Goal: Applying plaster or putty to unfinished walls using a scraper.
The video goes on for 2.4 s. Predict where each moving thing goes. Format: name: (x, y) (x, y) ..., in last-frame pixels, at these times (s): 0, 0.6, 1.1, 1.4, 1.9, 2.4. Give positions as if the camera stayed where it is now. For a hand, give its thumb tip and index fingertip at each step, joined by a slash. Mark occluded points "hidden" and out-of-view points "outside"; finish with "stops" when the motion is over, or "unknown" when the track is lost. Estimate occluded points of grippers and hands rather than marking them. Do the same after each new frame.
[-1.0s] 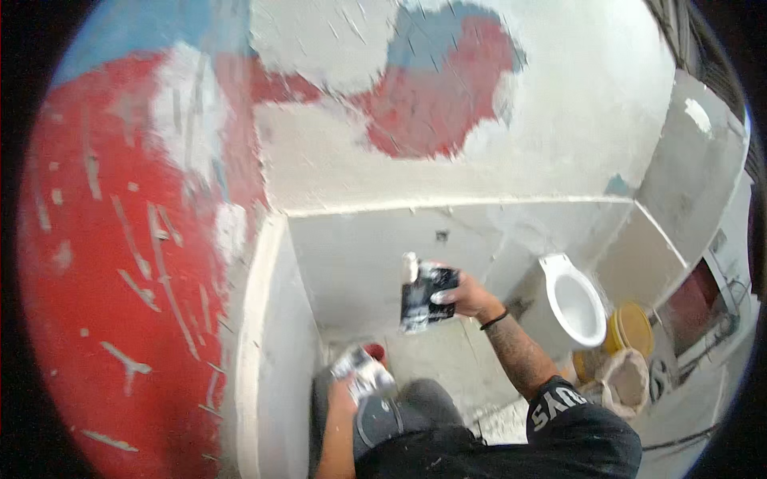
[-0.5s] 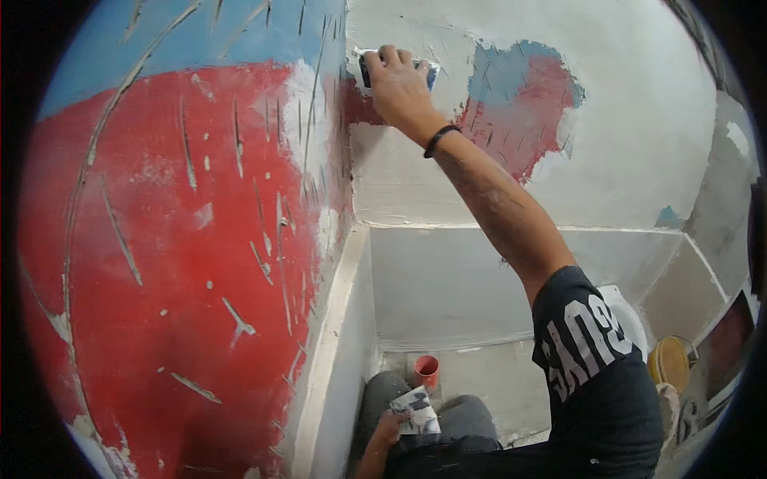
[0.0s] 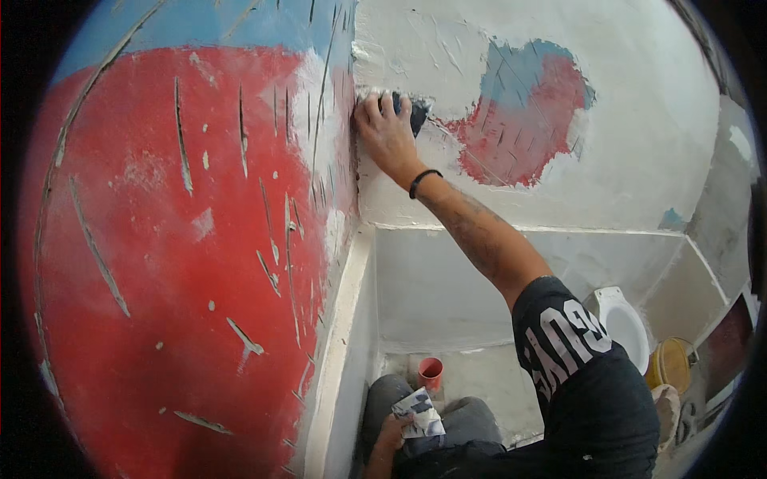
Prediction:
dark plaster-smeared scraper: (393, 114) (395, 54) (389, 101) (388, 142) (389, 77) (390, 140)
right hand: (365, 125)/(362, 108) (377, 60)/(366, 41) (367, 112)/(361, 95) (374, 150)/(362, 127) (373, 84)/(363, 68) (372, 149)/(365, 132)

